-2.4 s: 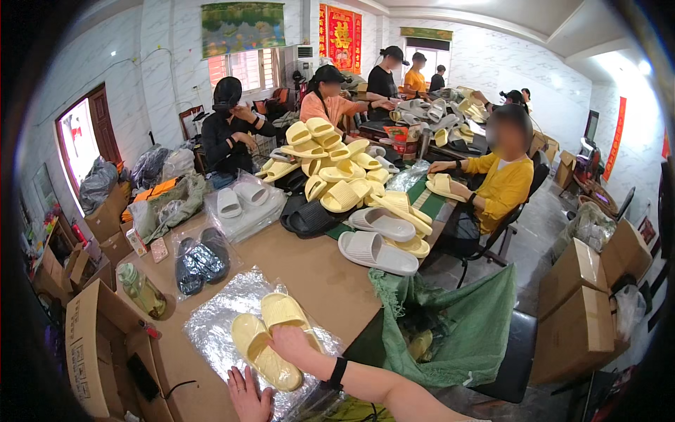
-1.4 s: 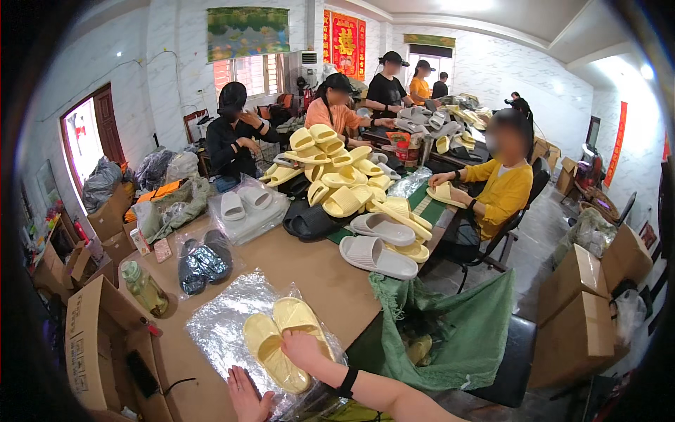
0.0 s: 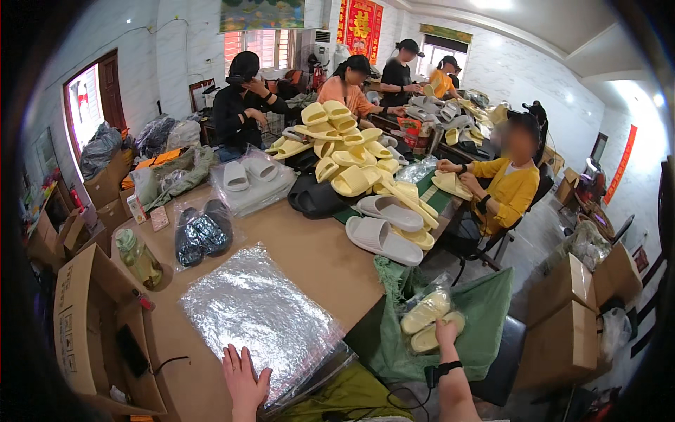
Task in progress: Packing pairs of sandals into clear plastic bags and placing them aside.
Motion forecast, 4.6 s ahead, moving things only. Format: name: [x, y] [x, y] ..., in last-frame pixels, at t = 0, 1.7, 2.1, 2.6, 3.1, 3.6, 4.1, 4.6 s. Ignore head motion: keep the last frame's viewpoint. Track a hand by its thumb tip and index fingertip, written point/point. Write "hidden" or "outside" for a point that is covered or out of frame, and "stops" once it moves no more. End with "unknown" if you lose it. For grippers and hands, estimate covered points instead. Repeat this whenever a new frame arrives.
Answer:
bagged pair of yellow sandals: [430, 320] [427, 338] stops
light gray sandal: [390, 212] [390, 212] [390, 212] [288, 299] [289, 372] [342, 340] [357, 350] [356, 351]
light gray sandal: [383, 241] [318, 257] [302, 267] [309, 273] [306, 336] [373, 318] [385, 316] [382, 315]
right hand: [440, 317]/[445, 318] [316, 278]/[322, 265] [299, 276]/[302, 274] [293, 285]/[300, 279] [298, 356]/[301, 347] [358, 333]/[366, 329] [376, 345]/[383, 337] [373, 346]/[379, 334]

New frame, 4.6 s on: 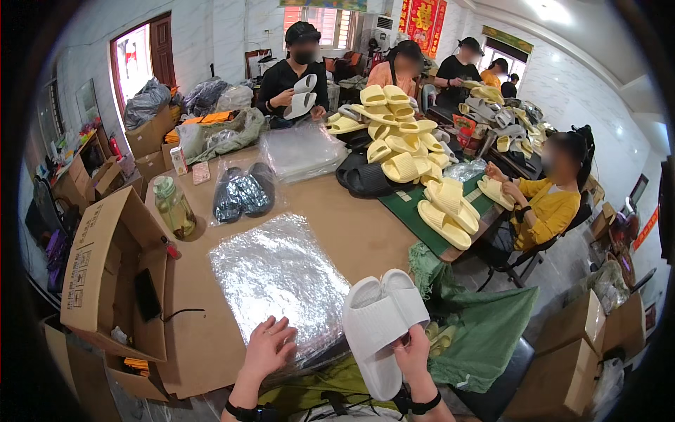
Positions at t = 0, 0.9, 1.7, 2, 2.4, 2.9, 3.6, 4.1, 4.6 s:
light gray sandal: [371, 338] [339, 357] [326, 360] [325, 362] [318, 345] [279, 298] [275, 304] [277, 308] [275, 301]
light gray sandal: [406, 306] [372, 320] [360, 330] [356, 332] [356, 319] [326, 283] [318, 293] [321, 295] [319, 289]
clear plastic bag: [277, 285] [280, 278] [281, 278] [283, 282] [295, 289] [297, 295] [299, 306] [300, 307] [298, 299]
left hand: [293, 344]/[294, 330] [287, 341]/[288, 330] [272, 325]/[271, 321] [291, 335]/[291, 330] [307, 349]/[309, 344] [298, 362]/[303, 357] [268, 375]/[279, 360] [265, 358]/[267, 360] [268, 345]/[261, 327]
right hand: [390, 335]/[399, 325] [359, 353]/[363, 340] [338, 355]/[347, 346] [332, 352]/[341, 344] [331, 338]/[340, 331] [295, 296]/[306, 283] [394, 339]/[388, 331] [376, 325]/[379, 329] [359, 306]/[367, 312]

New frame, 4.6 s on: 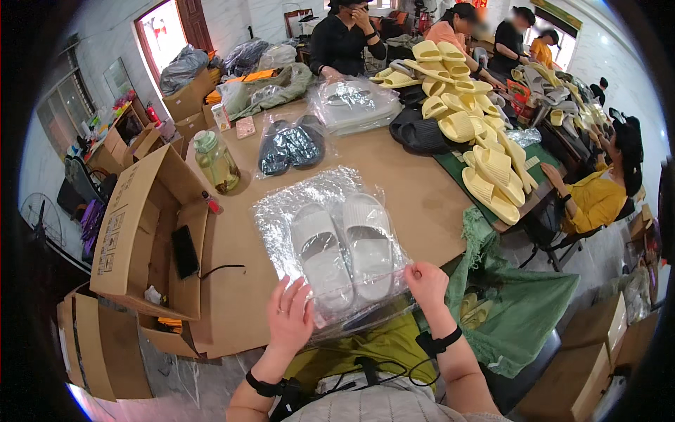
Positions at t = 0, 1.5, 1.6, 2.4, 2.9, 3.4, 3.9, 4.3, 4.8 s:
light gray sandal: [322, 256] [320, 249] [320, 249] [320, 249] [320, 249] [320, 249] [320, 249] [324, 248] [328, 244]
light gray sandal: [369, 246] [368, 240] [368, 240] [368, 240] [368, 240] [368, 240] [368, 240] [370, 231] [370, 231]
clear plastic bag: [346, 255] [344, 245] [344, 245] [344, 245] [344, 245] [344, 245] [344, 245] [348, 246] [351, 238]
left hand: [309, 303]/[305, 284] [333, 314]/[334, 286] [333, 314]/[333, 286] [336, 312]/[334, 285] [338, 313]/[335, 287] [339, 315]/[337, 288] [346, 313]/[346, 286] [346, 315]/[345, 288] [335, 316]/[317, 280]
right hand: [408, 268]/[415, 275] [369, 295]/[378, 263] [368, 294]/[378, 263] [370, 292]/[377, 263] [371, 292]/[378, 263] [371, 293]/[378, 264] [370, 278]/[379, 260] [334, 252]/[362, 246] [341, 246]/[354, 239]

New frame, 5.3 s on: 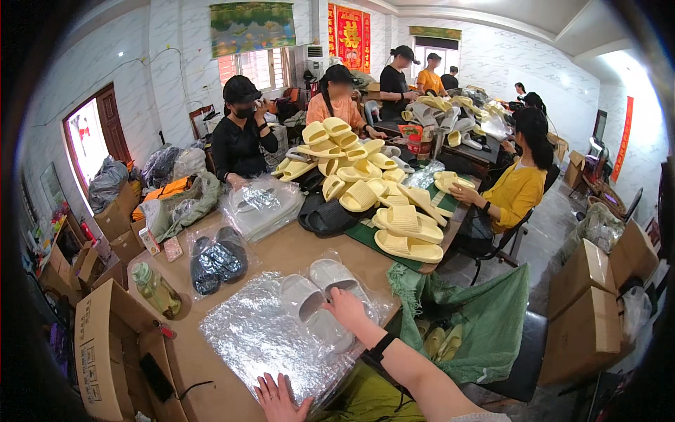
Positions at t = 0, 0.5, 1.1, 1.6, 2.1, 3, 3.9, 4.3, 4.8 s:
right hand: [323, 307]/[333, 298] [334, 338]/[334, 333] [335, 344]/[335, 339] [336, 343]/[335, 338] [339, 339]/[337, 332] [471, 188]/[480, 183] [394, 253]/[396, 244] [354, 300]/[356, 286] [355, 302]/[357, 289]

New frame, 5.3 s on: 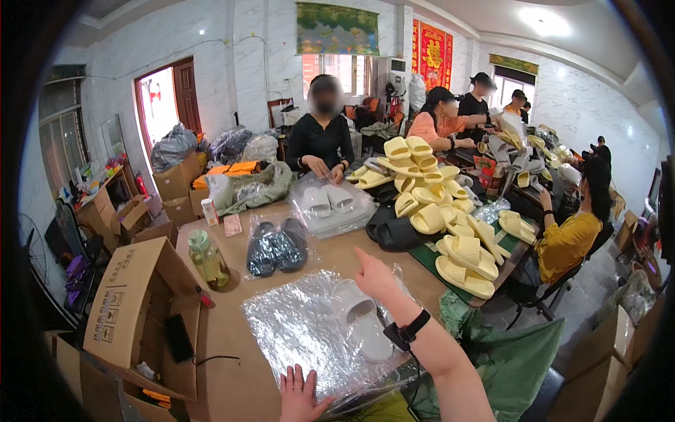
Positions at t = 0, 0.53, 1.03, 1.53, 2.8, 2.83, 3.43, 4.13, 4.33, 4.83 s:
bundle of clear plastic bags: hidden [555, 173] [555, 173] [555, 173] [463, 261] [452, 264] [320, 296] [280, 344] [305, 352] [316, 341]
left hand: [330, 398]/[312, 372] [330, 400]/[311, 373] [330, 399]/[312, 373] [326, 402]/[308, 375] [316, 387]/[294, 342] [314, 379]/[288, 330] [292, 338]/[291, 332] [327, 415]/[315, 385] [290, 403]/[290, 391] [307, 381]/[298, 363]
right hand: [356, 274]/[358, 255] [386, 326]/[390, 316] [388, 328]/[391, 318] [477, 302]/[464, 291] [489, 268]/[476, 259] [482, 269]/[469, 260] [379, 294]/[357, 283] [359, 324]/[341, 312] [359, 326]/[353, 309] [390, 237]/[391, 238]

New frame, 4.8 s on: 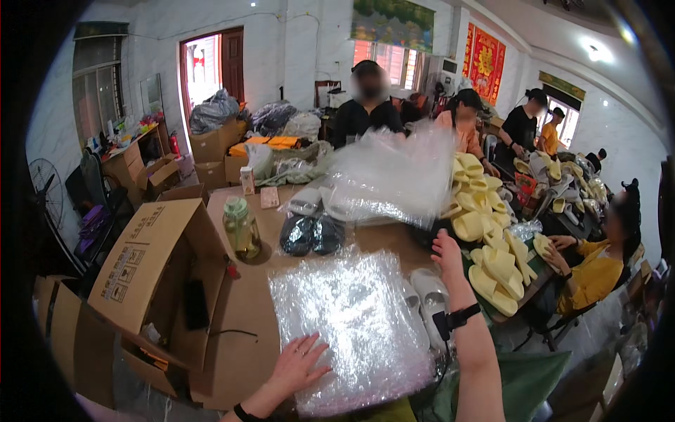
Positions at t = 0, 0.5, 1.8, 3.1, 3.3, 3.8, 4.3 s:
bundle of clear plastic bags: [351, 329] [347, 314] [347, 314] [347, 314] [347, 314] [347, 314] [342, 345]
bundle of clear plastic bags: [388, 177] [380, 204] [393, 198] outside [352, 406] [326, 351] [341, 353]
left hand: [328, 368]/[324, 347] [328, 376]/[323, 355] [329, 377]/[324, 355] [303, 367]/[325, 362] [340, 378]/[350, 367] [327, 370]/[330, 366] [288, 379]/[290, 373]
right hand: [438, 237]/[435, 238] [434, 224]/[438, 238] [422, 217]/[423, 210] [400, 303]/[394, 297] [344, 291]/[344, 289] [362, 305]/[343, 277] [395, 349]/[402, 322]

